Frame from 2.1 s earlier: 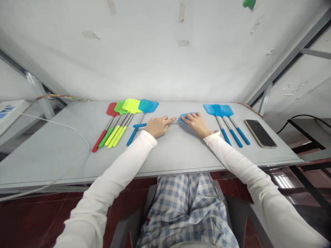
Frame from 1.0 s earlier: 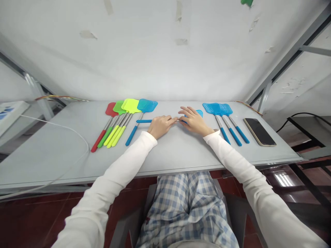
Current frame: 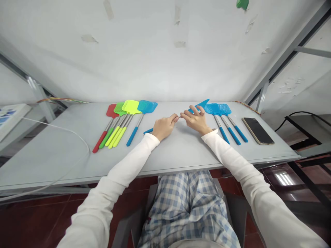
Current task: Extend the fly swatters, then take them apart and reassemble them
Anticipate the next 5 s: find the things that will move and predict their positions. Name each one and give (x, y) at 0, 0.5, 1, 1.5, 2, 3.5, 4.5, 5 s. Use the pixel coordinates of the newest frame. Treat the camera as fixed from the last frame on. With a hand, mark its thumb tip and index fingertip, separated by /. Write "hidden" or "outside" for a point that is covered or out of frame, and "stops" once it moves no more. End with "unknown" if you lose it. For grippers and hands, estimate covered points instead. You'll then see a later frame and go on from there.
telescopic fly swatter rod with blue grip: (167, 123) (170, 122) (164, 121) (155, 118) (162, 120) (158, 123) (155, 127) (157, 127)
blue mesh fly swatter head: (199, 107) (201, 107) (196, 110) (197, 114) (199, 117) (187, 110) (190, 114) (190, 114)
left hand: (177, 118)/(176, 120) (176, 118)/(176, 124) (176, 118)/(174, 117) (166, 114)/(165, 116) (174, 118)/(173, 115) (173, 119)/(174, 118) (173, 122)/(172, 123) (175, 122)/(173, 119)
right hand: (185, 116)/(179, 117) (187, 115)/(182, 115) (183, 116)/(179, 116) (202, 104)/(197, 104) (185, 115)/(184, 115) (187, 117)/(179, 111) (181, 120)/(176, 117) (180, 122)/(174, 118)

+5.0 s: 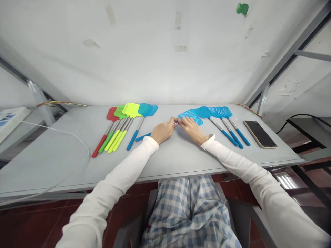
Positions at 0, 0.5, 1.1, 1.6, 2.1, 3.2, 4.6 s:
telescopic fly swatter rod with blue grip: (158, 130) (151, 125) (158, 123) (161, 123) (163, 124) (168, 124) (171, 112)
blue mesh fly swatter head: (191, 117) (181, 109) (191, 120) (195, 126) (199, 119) (202, 111) (213, 104)
left hand: (177, 125)/(174, 122) (166, 120)/(167, 116) (173, 123)/(176, 121) (178, 126)/(176, 127) (178, 127)/(178, 125) (175, 121)/(177, 125) (165, 116)/(167, 114)
right hand: (181, 125)/(176, 121) (200, 110)/(198, 106) (201, 106)/(202, 100) (183, 117)/(189, 116) (181, 125)/(182, 125) (187, 118)/(182, 118) (195, 110)/(192, 111)

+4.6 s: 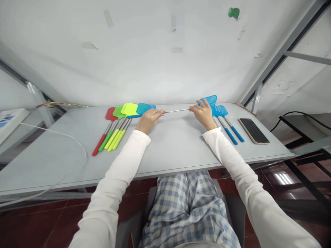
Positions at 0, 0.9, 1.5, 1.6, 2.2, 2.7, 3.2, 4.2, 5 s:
telescopic fly swatter rod with blue grip: (168, 112) (170, 123) (169, 117) (173, 118) (175, 114) (177, 115) (170, 122) (177, 112) (182, 113)
blue mesh fly swatter head: (209, 103) (217, 119) (225, 112) (231, 113) (242, 110) (248, 108) (239, 115) (253, 106) (258, 105)
left hand: (163, 116)/(164, 113) (173, 125)/(171, 126) (158, 119)/(155, 121) (163, 120)/(159, 121) (159, 117)/(155, 120) (153, 118)/(151, 120) (168, 120)/(164, 123) (142, 109)/(141, 113) (147, 111)/(142, 116)
right hand: (192, 109)/(189, 110) (182, 125)/(176, 123) (189, 114)/(190, 115) (184, 114)/(188, 118) (192, 109)/(197, 117) (198, 108)/(202, 116) (187, 114)/(191, 121) (209, 104)/(209, 111) (220, 101)/(222, 109)

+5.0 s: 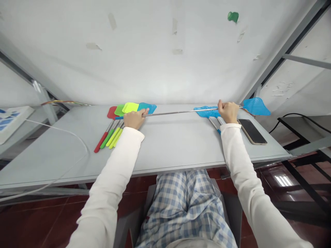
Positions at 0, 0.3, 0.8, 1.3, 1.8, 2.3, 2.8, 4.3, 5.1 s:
telescopic fly swatter rod with blue grip: (181, 112) (181, 114) (176, 118) (177, 124) (172, 119) (172, 120) (171, 121) (167, 122) (167, 120)
blue mesh fly swatter head: (255, 106) (250, 106) (231, 111) (221, 118) (209, 115) (211, 119) (211, 118) (197, 114) (199, 110)
left hand: (147, 111)/(142, 115) (156, 112)/(151, 116) (164, 114)/(160, 118) (178, 124)/(175, 124) (168, 116)/(164, 119) (168, 116)/(165, 120) (167, 116)/(164, 122) (173, 121)/(169, 121) (172, 119)/(171, 120)
right hand: (219, 101)/(220, 109) (214, 102)/(216, 110) (195, 108)/(198, 116) (179, 117)/(184, 124) (185, 112)/(189, 118) (187, 114)/(190, 118) (191, 115)/(196, 121) (179, 123)/(179, 122) (186, 118)/(181, 117)

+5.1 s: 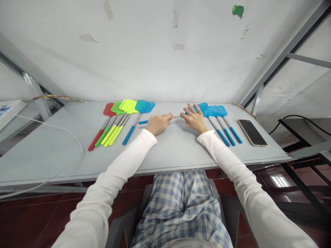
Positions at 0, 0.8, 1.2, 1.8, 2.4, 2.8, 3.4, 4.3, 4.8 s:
telescopic fly swatter rod with blue grip: (165, 118) (173, 116) (170, 120) (167, 110) (178, 115) (180, 114) (175, 113) (173, 123) (168, 119)
blue mesh fly swatter head: (199, 110) (218, 114) (213, 120) (238, 108) (252, 111) (253, 109) (245, 109) (221, 117) (213, 116)
left hand: (171, 118)/(170, 119) (175, 119)/(174, 115) (174, 122)/(170, 122) (143, 110)/(139, 115) (158, 114)/(155, 117) (157, 115)/(156, 115) (154, 113)/(150, 116) (175, 123)/(173, 122) (166, 120)/(164, 121)
right hand: (186, 117)/(181, 116) (179, 117)/(179, 117) (178, 122)/(177, 121) (202, 110)/(199, 111) (189, 110)/(194, 118) (193, 108)/(198, 116) (206, 104)/(208, 112) (176, 117)/(181, 122) (187, 112)/(191, 119)

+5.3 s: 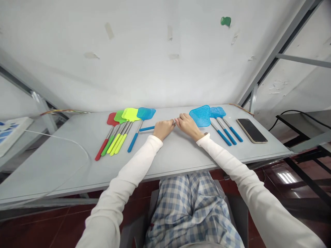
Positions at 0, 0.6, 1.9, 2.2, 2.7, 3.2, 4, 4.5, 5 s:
telescopic fly swatter rod with blue grip: (165, 125) (156, 124) (169, 121) (170, 121) (170, 122) (171, 119) (186, 125) stops
blue mesh fly swatter head: (200, 116) (190, 112) (201, 110) (200, 109) (201, 109) (203, 107) (210, 95) (216, 103) (210, 102)
left hand: (175, 124)/(172, 124) (166, 121)/(164, 123) (167, 124)/(162, 124) (166, 124)/(163, 125) (166, 125)/(163, 125) (166, 122)/(164, 123) (183, 134)/(182, 133) (180, 130)/(179, 132) (182, 127)/(178, 134)
right hand: (175, 120)/(178, 122) (193, 107)/(194, 112) (202, 104)/(202, 112) (207, 101)/(204, 111) (205, 102)/(207, 112) (219, 96)/(210, 105) (188, 110)/(182, 121) (206, 101)/(198, 103) (212, 102)/(199, 105)

